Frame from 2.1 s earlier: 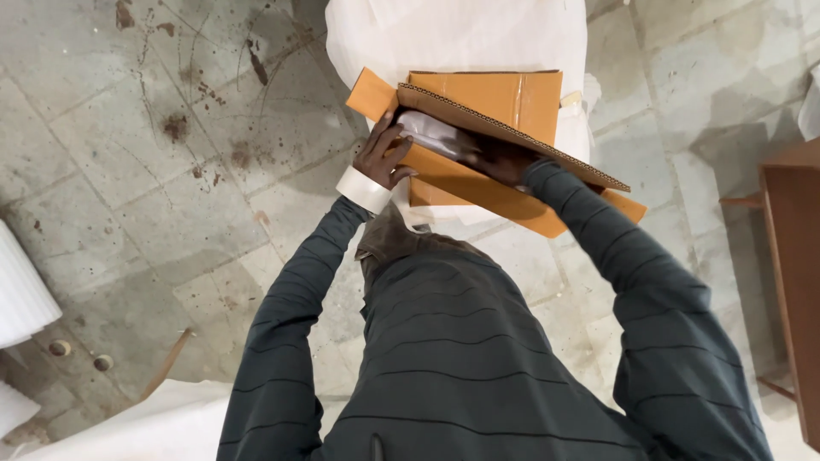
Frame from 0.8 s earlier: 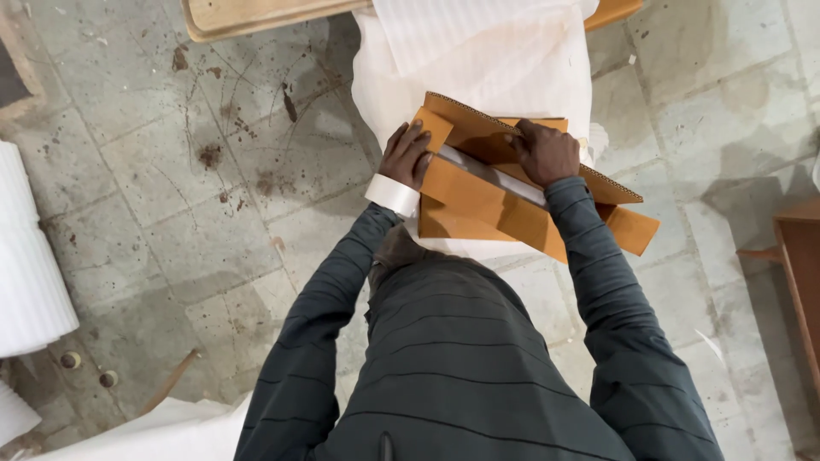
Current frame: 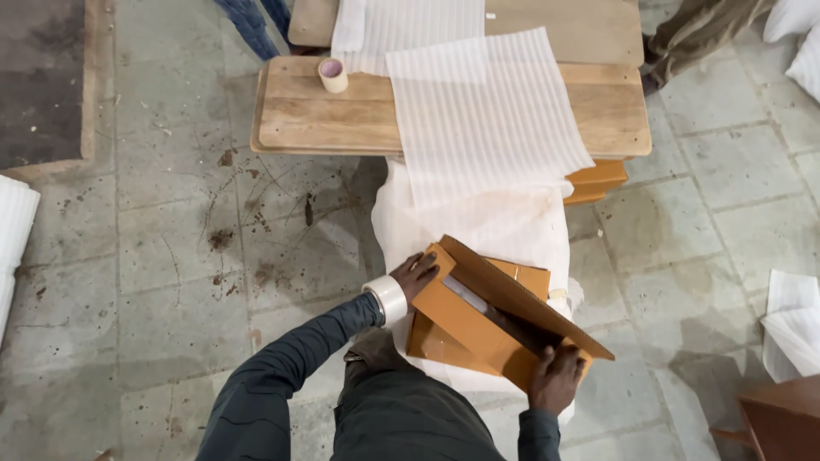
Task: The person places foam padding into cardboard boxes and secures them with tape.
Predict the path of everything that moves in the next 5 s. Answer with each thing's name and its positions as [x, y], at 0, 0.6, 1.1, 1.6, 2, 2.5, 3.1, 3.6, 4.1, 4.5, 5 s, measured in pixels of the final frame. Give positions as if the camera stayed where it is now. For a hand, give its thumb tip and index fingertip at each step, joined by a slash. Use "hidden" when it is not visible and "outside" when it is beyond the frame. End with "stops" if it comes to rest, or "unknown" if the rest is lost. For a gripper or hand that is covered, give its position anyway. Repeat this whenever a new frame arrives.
flat brown cardboard box: [506, 320] [503, 318] [499, 322] [491, 314] [477, 314] [480, 324] [484, 323] [485, 324] [487, 328] [491, 337] [489, 325]
roll of clear tape: [386, 300] [388, 271] [398, 277] [406, 276] [397, 278] [397, 284] [414, 297] [406, 295] [400, 306] [395, 314] [502, 324]
left hand: [422, 305]/[439, 269] [440, 282]/[409, 271] [444, 277]/[437, 258] [443, 267]/[439, 249] [438, 271]/[437, 260] [431, 283]/[436, 265] [440, 297]/[478, 279] [433, 297]/[466, 284] [432, 322]/[473, 308] [435, 338]/[471, 317] [542, 327]/[548, 328]
right hand: [549, 349]/[567, 342] [587, 390]/[588, 374] [575, 369]/[592, 371] [538, 341]/[587, 320] [509, 320]/[514, 312] [493, 335]/[506, 327] [477, 347]/[505, 328] [496, 357]/[523, 329] [498, 365]/[525, 335] [509, 343]/[520, 336] [494, 335]/[525, 335]

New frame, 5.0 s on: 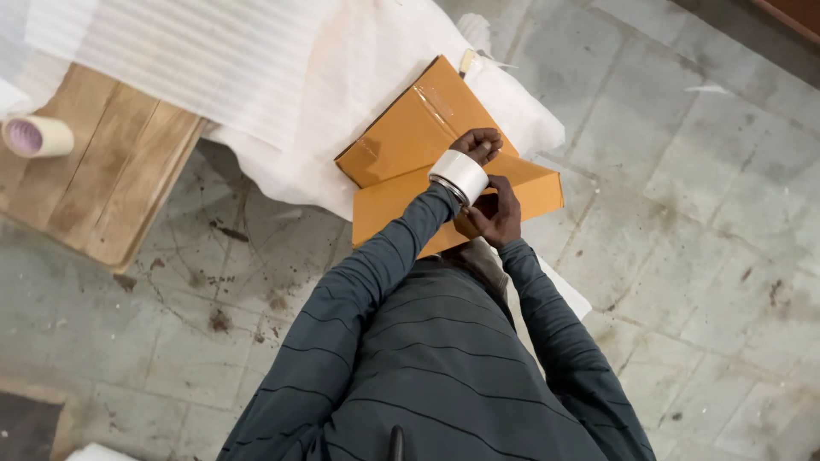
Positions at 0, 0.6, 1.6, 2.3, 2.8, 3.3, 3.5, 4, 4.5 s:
flat brown cardboard box: [451, 205] [457, 199] [475, 202] [468, 197] [464, 195] [467, 175] [457, 195] [493, 159] [503, 162]
roll of clear tape: [459, 177] [496, 160] [496, 167] [535, 221] [538, 227] [526, 229] [525, 222] [539, 174] [525, 223]
left hand: [489, 142]/[495, 134] [459, 157]/[463, 146] [476, 151]/[467, 129] [489, 146]/[485, 153] [494, 172]/[489, 174] [512, 193]/[513, 174] [492, 176]/[496, 169] [503, 216]/[488, 143] [506, 183]/[495, 131]
right hand: [463, 208]/[485, 177] [488, 190]/[514, 169] [492, 193]/[511, 163] [532, 225]/[530, 218] [538, 222]/[538, 229] [530, 236]/[533, 237] [533, 228]/[533, 229] [543, 166]/[561, 144] [526, 209]/[519, 210]

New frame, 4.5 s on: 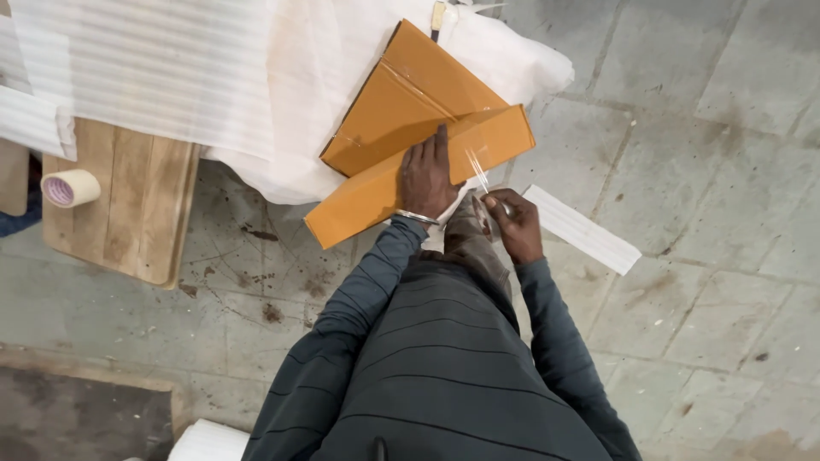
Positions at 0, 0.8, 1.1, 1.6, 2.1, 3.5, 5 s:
flat brown cardboard box: [418, 177] [425, 181] [412, 168] [418, 185] [418, 185] [453, 172] [422, 215]
roll of clear tape: [491, 214] hidden hidden hidden hidden [504, 188] [428, 249]
left hand: [464, 175]/[438, 123] [495, 189]/[492, 163] [489, 184]/[484, 175] [489, 182]/[484, 181] [494, 187]/[492, 189] [482, 150]/[460, 118] [399, 224]/[414, 197]
right hand: [489, 200]/[485, 200] [488, 211]/[503, 182] [466, 194]/[491, 169] [470, 189]/[482, 182] [487, 204]/[492, 201] [520, 180]/[518, 174] [418, 260]/[427, 217]

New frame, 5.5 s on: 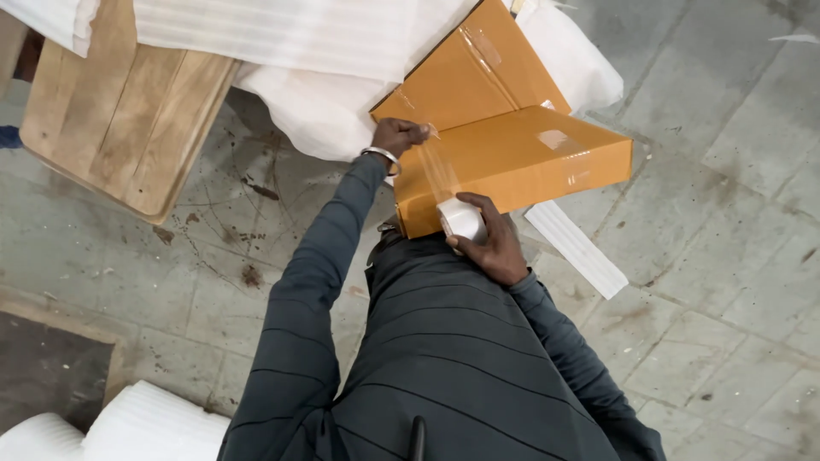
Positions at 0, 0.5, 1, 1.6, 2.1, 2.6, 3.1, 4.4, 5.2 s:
flat brown cardboard box: [510, 164] [509, 162] [519, 160] [528, 155] [522, 152] [516, 165] [516, 165] [507, 142] [519, 138]
roll of clear tape: [461, 222] [455, 221] [460, 208] [451, 231] [458, 230] hidden hidden [442, 205] [435, 201]
left hand: [425, 126]/[425, 132] [438, 160]/[433, 157] [441, 160]/[444, 147] [422, 192]/[416, 143] [452, 220]/[466, 191] [451, 197]/[446, 194] [466, 206]/[463, 204] [466, 160]/[443, 119] [460, 189]/[476, 111]
right hand: [448, 240]/[460, 195] [451, 246]/[460, 217] [454, 231]/[469, 203] [447, 216]/[445, 215] [448, 224]/[464, 199] [438, 202]/[451, 191] [450, 216]/[459, 213] [455, 205]/[451, 200] [457, 185]/[457, 186]

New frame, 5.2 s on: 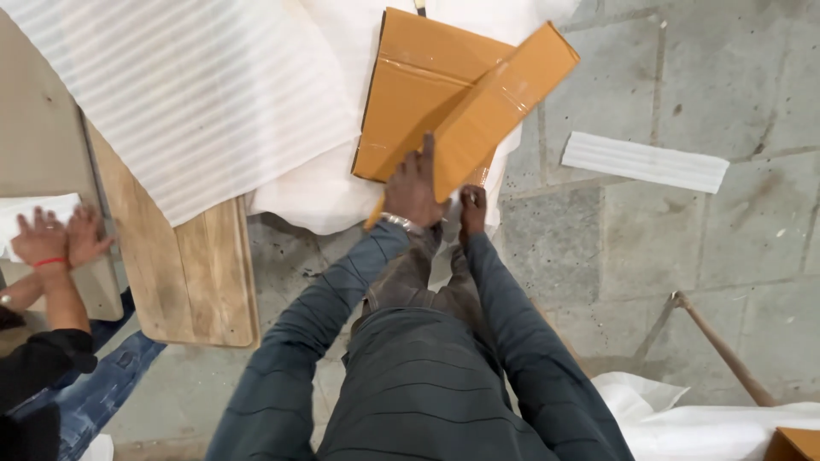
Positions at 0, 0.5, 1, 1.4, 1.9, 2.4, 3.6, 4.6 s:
flat brown cardboard box: [480, 125] [455, 113] [431, 126] [422, 111] stops
roll of clear tape: [454, 214] [519, 270] [518, 298] [529, 250] [602, 330] [630, 377] [424, 410] [368, 311]
flat brown cardboard box: hidden hidden hidden hidden outside outside [562, 218] [418, 203]
left hand: [452, 204]/[423, 134] [403, 145]/[381, 102] [372, 148]/[358, 121] [485, 239]/[488, 243] [620, 333]/[631, 300] [704, 375]/[713, 353] [425, 361]/[382, 321] [327, 275]/[348, 274]
right hand: [464, 189]/[466, 190] [525, 257]/[526, 257] [522, 287]/[522, 290] [525, 272]/[521, 269] [632, 342]/[637, 323] [724, 438]/[738, 434] [613, 331]/[595, 321] outside

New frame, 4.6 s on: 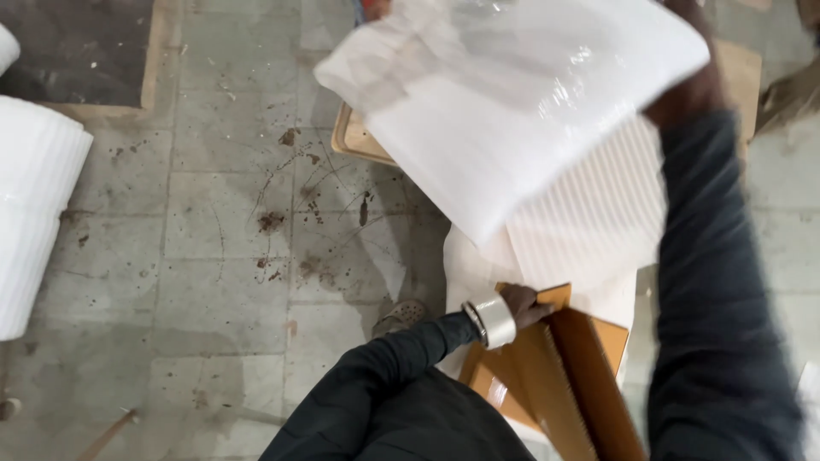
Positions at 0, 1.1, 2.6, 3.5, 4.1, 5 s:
roll of clear tape: [491, 320] [476, 324] [498, 342] [511, 369] [506, 347] [519, 356]
flat brown cardboard box: [577, 378] [583, 425] [597, 427] [614, 427] [613, 443] [591, 414]
white foam-wrapped bundle: [512, 96] [696, 316] [609, 402] [585, 389] [604, 430] [599, 420]
left hand: [555, 307]/[526, 310] [527, 309]/[526, 305] [561, 317]/[534, 324] [582, 341]/[586, 323] [580, 398]/[574, 349] [574, 419]/[577, 360]
right hand: [593, 105]/[560, 90] [715, 344]/[771, 275] outside/[645, 441] [607, 458]/[599, 430] outside outside

